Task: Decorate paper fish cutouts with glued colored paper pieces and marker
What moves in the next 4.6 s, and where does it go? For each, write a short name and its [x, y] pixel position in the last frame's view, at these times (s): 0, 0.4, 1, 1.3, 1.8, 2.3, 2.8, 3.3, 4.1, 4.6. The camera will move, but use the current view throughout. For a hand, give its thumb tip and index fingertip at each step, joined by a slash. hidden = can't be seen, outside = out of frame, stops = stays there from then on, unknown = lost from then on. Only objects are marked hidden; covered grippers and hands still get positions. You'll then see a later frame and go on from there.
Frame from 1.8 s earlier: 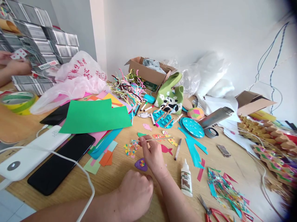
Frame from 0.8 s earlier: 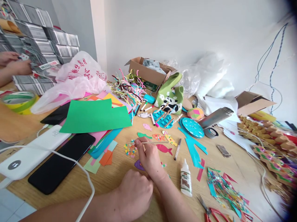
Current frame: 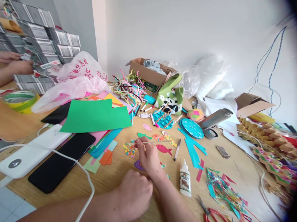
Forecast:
thin wooden stick: [149, 142] [155, 138] [164, 149] [167, 151] [167, 146] [160, 144] [155, 147] [154, 148] stops
left hand: [145, 189]/[145, 191] [145, 188]/[146, 189] [145, 191]/[148, 186] [150, 178]/[145, 188] [143, 153]/[140, 165] [140, 178]/[146, 172] [135, 177]/[142, 169] stops
right hand: [138, 140]/[133, 146] [144, 134]/[140, 143] [156, 144]/[151, 153] [157, 147]/[154, 153] [153, 150]/[151, 158] [152, 153]/[151, 159] [149, 153]/[148, 159] stops

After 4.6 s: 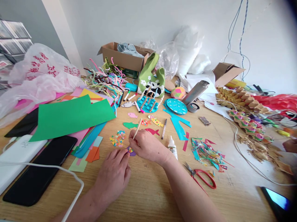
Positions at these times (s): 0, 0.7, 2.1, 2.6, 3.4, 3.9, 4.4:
thin wooden stick: [136, 133] [136, 132] [143, 150] [157, 146] [154, 148] stops
purple paper fish: [131, 150] [131, 150] [131, 152] [136, 142] [136, 146] [138, 147] [138, 148]
left hand: [125, 162]/[131, 155] [125, 163]/[131, 155] [119, 160]/[128, 161] [129, 142]/[128, 131] [137, 143]/[134, 132] [137, 145]/[138, 148] [139, 146]/[138, 149]
right hand: [132, 138]/[132, 144] [133, 139]/[132, 144] [140, 146]/[135, 144] [145, 142]/[144, 137] [138, 145]/[141, 139] stops

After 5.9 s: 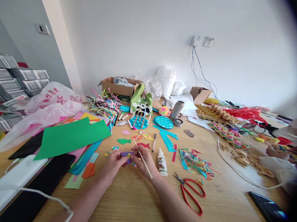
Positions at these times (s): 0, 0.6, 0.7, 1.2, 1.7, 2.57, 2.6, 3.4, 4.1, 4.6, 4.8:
thin wooden stick: [142, 158] [142, 159] [142, 159] [142, 158] [140, 159] [144, 158] [144, 158] [150, 156] [139, 171] stops
purple paper fish: [127, 157] [127, 158] [127, 158] [127, 158] [128, 158] [128, 157] [128, 157] [124, 163] stops
left hand: [131, 156]/[131, 156] [129, 158]/[131, 157] [130, 158]/[130, 158] [128, 155]/[129, 157] [130, 157]/[130, 158] [126, 154]/[125, 156] [126, 153]/[125, 156] [117, 159]/[119, 162] [112, 175]/[121, 168] [114, 181]/[122, 168] [114, 180]/[122, 167]
right hand: [129, 157]/[132, 152] [130, 157]/[132, 153] [129, 158]/[132, 153] [129, 159]/[131, 153] [129, 161]/[130, 153] [132, 155]/[133, 151] [132, 154]/[133, 150] [144, 146]/[142, 145] [135, 164]/[128, 165] stops

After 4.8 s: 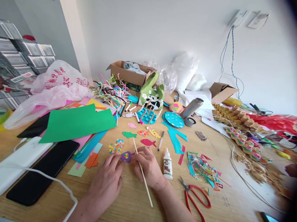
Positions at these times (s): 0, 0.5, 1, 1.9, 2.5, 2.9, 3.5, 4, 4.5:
thin wooden stick: [142, 171] [139, 176] [149, 170] [151, 168] [147, 184] [149, 184] [152, 177] [164, 181] [168, 174]
left hand: [116, 173]/[125, 161] [116, 175]/[124, 162] [116, 177]/[126, 162] [116, 172]/[125, 162] [114, 165]/[124, 158] [109, 159]/[119, 148] [107, 159]/[119, 156] [110, 155]/[120, 157] [110, 156]/[121, 156]
right hand: [138, 164]/[132, 164] [134, 167]/[128, 168] [144, 158]/[137, 156] [147, 155]/[141, 154] [142, 166]/[135, 167] [145, 170]/[138, 170] [150, 165]/[145, 162] [153, 163]/[148, 157] [155, 165]/[147, 161]

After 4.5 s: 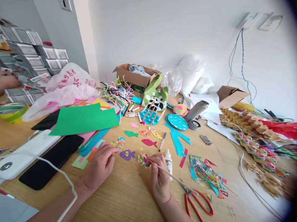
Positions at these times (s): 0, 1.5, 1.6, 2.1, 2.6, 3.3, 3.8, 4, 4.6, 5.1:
thin wooden stick: [167, 173] [169, 168] [169, 168] [169, 167] [171, 168] [139, 175] [136, 175] [137, 175] [171, 160] [159, 139]
left hand: [111, 151]/[122, 152] [121, 164]/[130, 154] [121, 164]/[131, 154] [120, 162]/[129, 164] [123, 177]/[129, 176] [123, 168]/[124, 167] [122, 168]/[123, 169] [122, 168]/[124, 169] [119, 167]/[125, 166] [118, 167]/[125, 165]
right hand: [154, 163]/[146, 159] [157, 158]/[150, 158] [157, 158]/[150, 158] [157, 158]/[150, 161] [155, 158]/[150, 161] [138, 161]/[129, 152] [134, 163]/[125, 155] [136, 163]/[127, 155] [156, 152]/[150, 153] [150, 137]/[143, 147]

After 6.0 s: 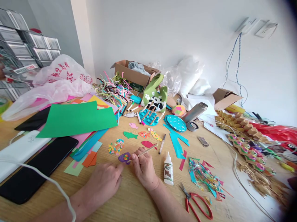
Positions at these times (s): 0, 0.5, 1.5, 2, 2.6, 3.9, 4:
thin wooden stick: [142, 154] [141, 152] [142, 152] [140, 153] [171, 145] [168, 120] [167, 120]
left hand: [115, 172]/[122, 170] [115, 173]/[121, 171] [113, 170]/[119, 170] [114, 170]/[119, 172] [115, 169]/[123, 167] [115, 172]/[124, 163] [115, 172]/[125, 163]
right hand: [134, 154]/[131, 164] [132, 153]/[132, 163] [132, 154]/[131, 163] [129, 155]/[125, 162] [157, 141]/[149, 145] [157, 119]/[156, 127] [157, 121]/[157, 129]

